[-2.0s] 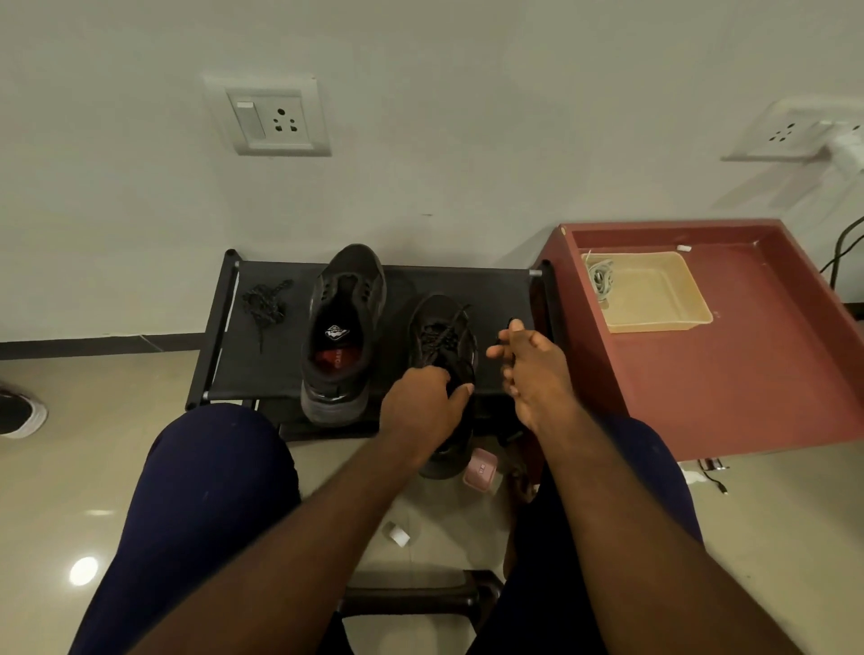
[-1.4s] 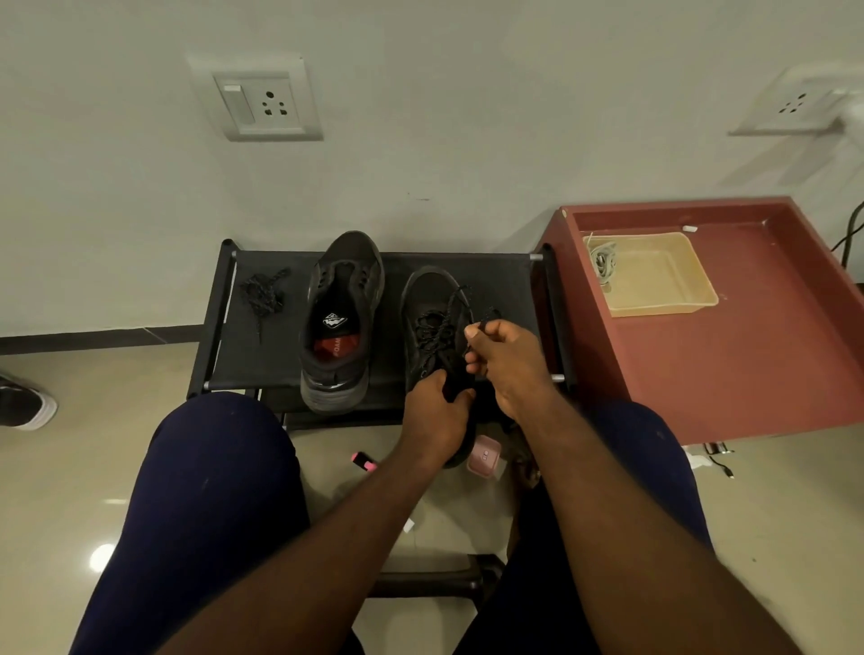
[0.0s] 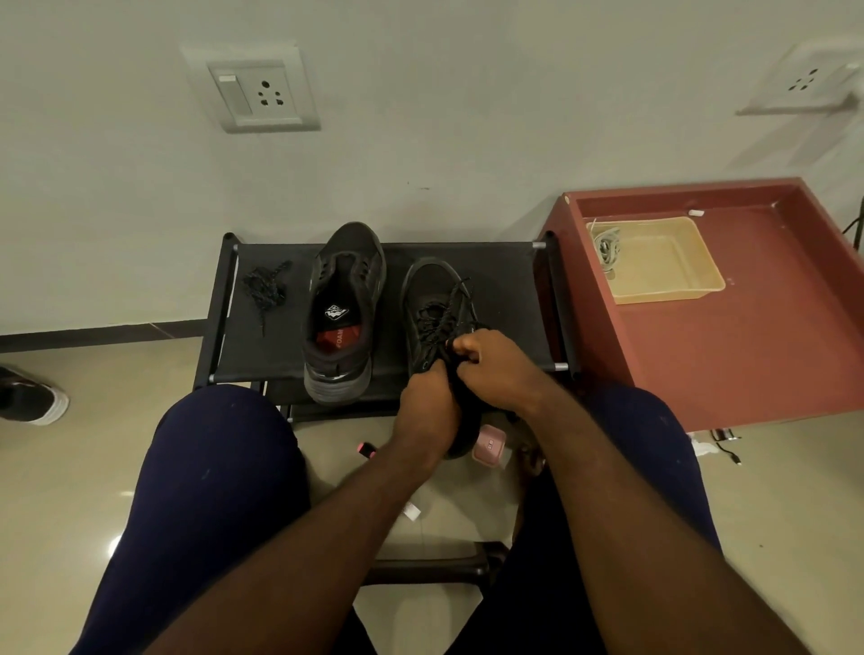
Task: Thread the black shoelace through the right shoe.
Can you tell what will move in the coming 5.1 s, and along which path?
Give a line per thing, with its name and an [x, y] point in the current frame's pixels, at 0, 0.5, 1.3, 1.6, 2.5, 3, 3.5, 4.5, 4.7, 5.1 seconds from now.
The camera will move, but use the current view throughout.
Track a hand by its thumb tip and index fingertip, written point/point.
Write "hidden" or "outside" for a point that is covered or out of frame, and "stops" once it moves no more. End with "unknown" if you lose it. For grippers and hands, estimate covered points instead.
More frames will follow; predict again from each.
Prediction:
left hand: [454, 379]/[450, 375] [430, 366]/[435, 384] [439, 387]/[434, 396] [424, 357]/[433, 349] [430, 389]/[407, 388] [422, 312]/[435, 338] [427, 369]/[411, 385] [416, 354]/[407, 363] [436, 366]/[411, 390] [439, 345]/[434, 378]
right hand: [461, 364]/[452, 363] [450, 388]/[451, 350] [463, 362]/[464, 348] [461, 361]/[464, 343] [457, 364]/[466, 340] [458, 362]/[469, 340] [456, 366]/[468, 342] [450, 359]/[467, 337] [459, 352]/[467, 336] [454, 353]/[470, 336]

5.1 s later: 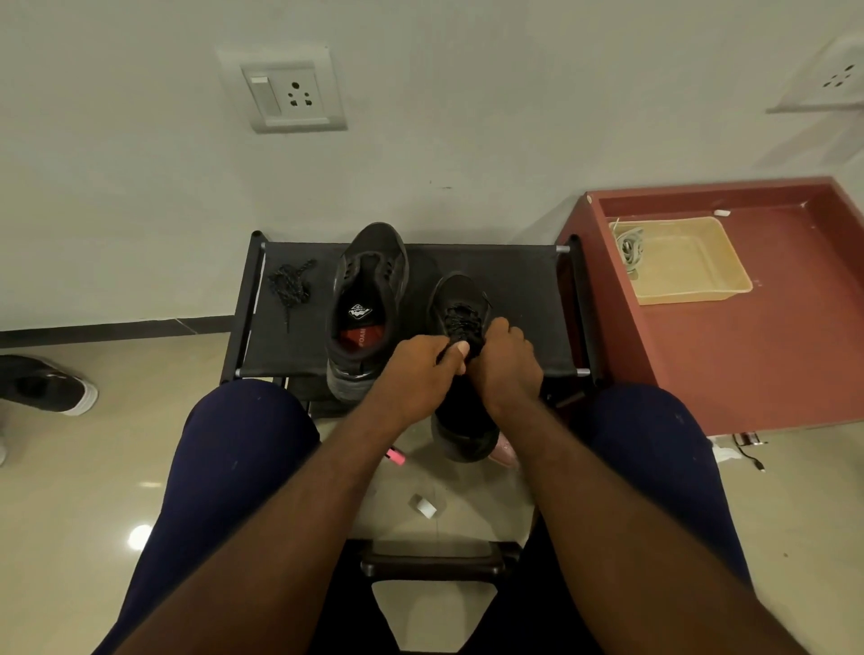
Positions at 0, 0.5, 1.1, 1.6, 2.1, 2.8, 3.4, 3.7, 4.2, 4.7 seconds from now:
black shoelace: [462, 325] [454, 322] [473, 314] [476, 314] [456, 319] [465, 319] [461, 315] [461, 314] [454, 343] [454, 343]
left hand: [462, 343]/[457, 375] [418, 314]/[447, 312] [452, 317]/[478, 329] [455, 343]/[449, 337] [443, 350]/[443, 336] [445, 359]/[450, 346] [453, 338]/[451, 333] [448, 338]/[448, 339] [454, 350]/[442, 345] [449, 356]/[440, 347]
right hand: [475, 351]/[491, 334] [488, 314]/[487, 293] [487, 317]/[481, 315] [473, 378]/[476, 384] [466, 337]/[461, 330] [454, 354]/[465, 358] [476, 344]/[473, 320] [472, 350]/[467, 328] [450, 335]/[451, 351] [445, 337]/[446, 351]

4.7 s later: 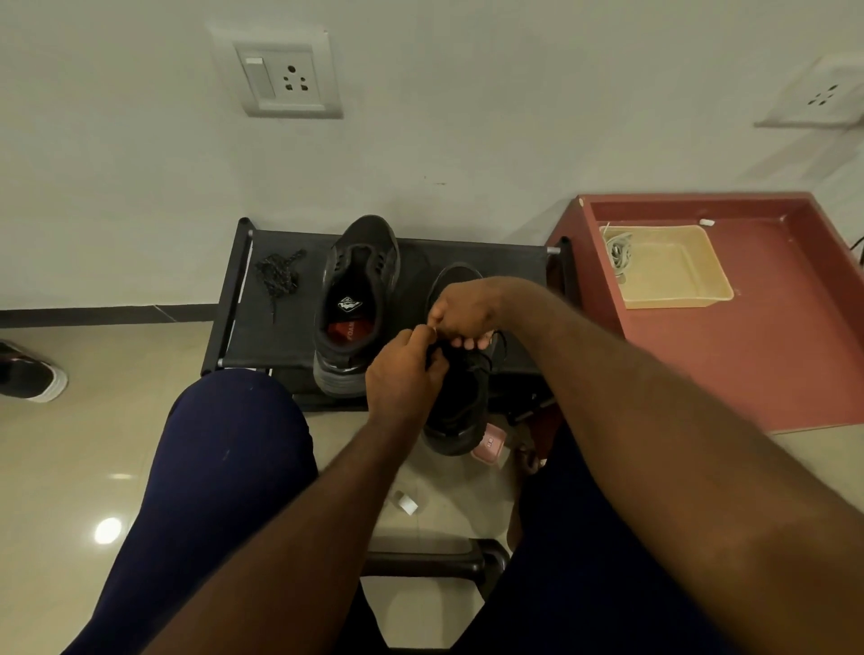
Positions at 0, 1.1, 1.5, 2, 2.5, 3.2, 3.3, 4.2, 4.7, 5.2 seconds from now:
black shoelace: [444, 339] [433, 316] [439, 313] [419, 315] [434, 316] [435, 314] [435, 315] [441, 313] stops
left hand: [439, 352]/[430, 343] [416, 322]/[425, 329] [439, 329]/[440, 334] [376, 280]/[385, 282] [429, 332]/[428, 345] [433, 333]/[436, 334] [429, 333]/[433, 340] [436, 330]/[438, 335] [437, 331]/[437, 343] [444, 338]/[447, 336]
right hand: [435, 333]/[436, 347] [449, 338]/[437, 327] [452, 340]/[440, 330] [453, 342]/[440, 326] [451, 343]/[439, 337] [456, 337]/[446, 325] [454, 338]/[452, 332] [454, 334]/[455, 349] [448, 336]/[457, 344] [454, 346]/[470, 349]

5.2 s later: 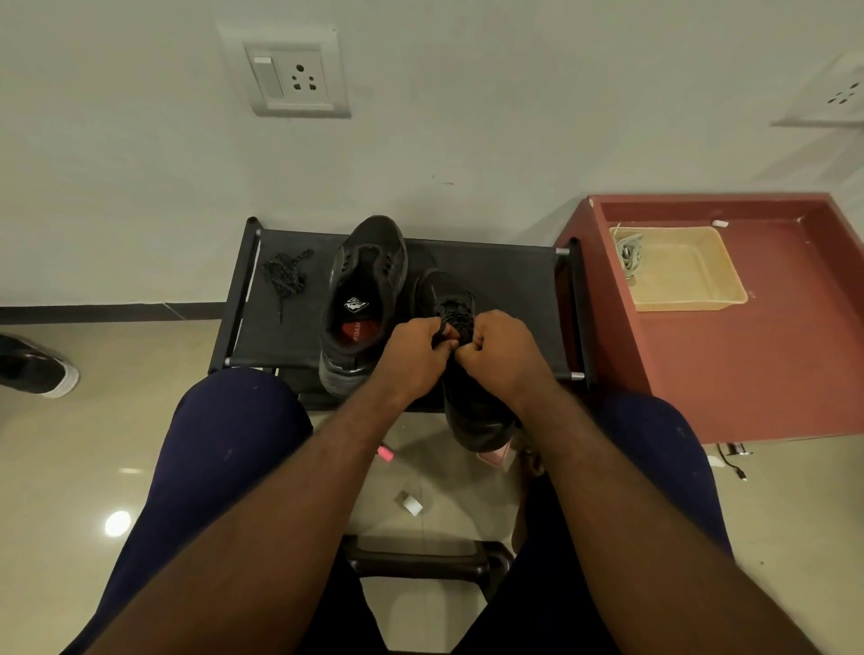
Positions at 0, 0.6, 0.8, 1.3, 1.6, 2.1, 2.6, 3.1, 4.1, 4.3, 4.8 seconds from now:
black shoelace: [448, 315] [432, 315] [437, 314] [422, 320] [428, 327] [427, 319] [429, 319] stops
left hand: [450, 339]/[454, 338] [429, 331]/[436, 334] [445, 336]/[451, 345] [426, 332]/[435, 338] [414, 336]/[423, 337] [443, 336]/[450, 342] [439, 328]/[448, 331] [418, 325]/[436, 334] [433, 333]/[441, 332] [418, 324]/[429, 326] [418, 320]/[428, 327]
right hand: [461, 348]/[477, 352] [461, 338]/[459, 328] [463, 343]/[455, 320] [452, 335]/[447, 319] [455, 334]/[449, 317] [459, 337]/[452, 319] [460, 337]/[453, 319] [460, 335]/[453, 316] stops

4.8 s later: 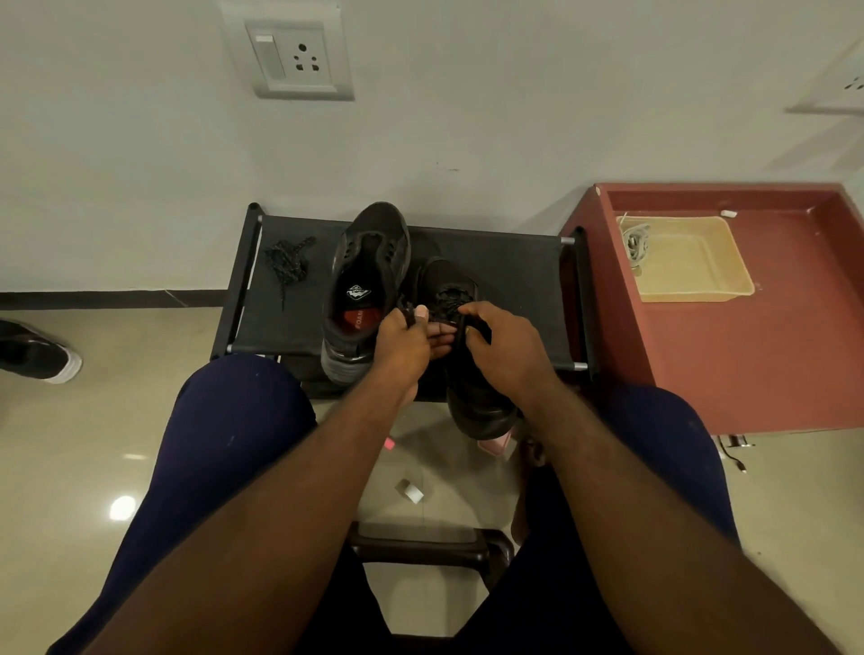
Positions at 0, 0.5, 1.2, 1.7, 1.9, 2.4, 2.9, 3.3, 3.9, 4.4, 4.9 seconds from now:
black shoelace: [437, 308] [442, 305] [448, 302] [456, 304] [458, 310] [458, 318] [460, 317] stops
left hand: [421, 308]/[432, 315] [442, 315]/[451, 317] [445, 316]/[447, 321] [452, 315]/[452, 317] [465, 335]/[463, 333] [458, 347]/[453, 353] [464, 343]/[457, 342] [452, 327]/[454, 339] [451, 321]/[443, 338] [439, 318]/[437, 328] [451, 323]/[449, 331]
right hand: [472, 328]/[463, 305] [472, 329]/[462, 310] [468, 325]/[467, 313] [478, 327]/[474, 321] [474, 318]/[474, 328] [471, 322]/[475, 324] [472, 317]/[472, 331] [470, 316]/[472, 331] [474, 317]/[480, 338] [481, 316]/[480, 322] [462, 325]/[463, 319]

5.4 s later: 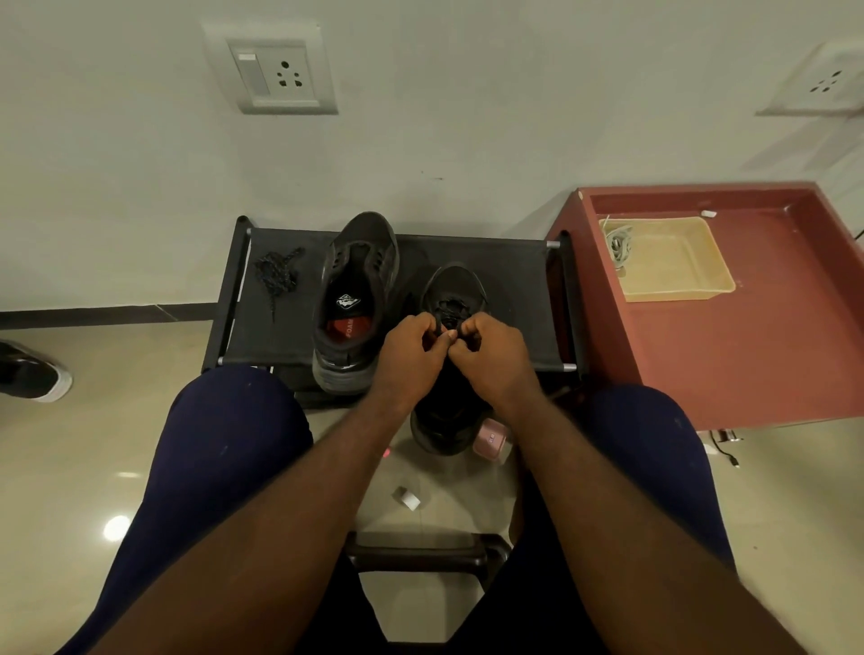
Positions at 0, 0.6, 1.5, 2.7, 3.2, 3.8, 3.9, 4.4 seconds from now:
black laced shoe: [450, 361] [449, 355] [442, 353] stops
left hand: [450, 333]/[438, 346] [432, 307]/[429, 330] [430, 327]/[430, 340] [449, 315]/[445, 313] [461, 333]/[465, 288] [438, 298]/[443, 312] [407, 266]/[414, 289] [288, 229]/[308, 237]
right hand: [455, 341]/[459, 340] [494, 296]/[490, 294] [453, 332]/[450, 327] [450, 299]/[447, 310] [453, 314]/[448, 328] [468, 300]/[467, 315] [469, 301]/[467, 317] [487, 325]/[503, 346]

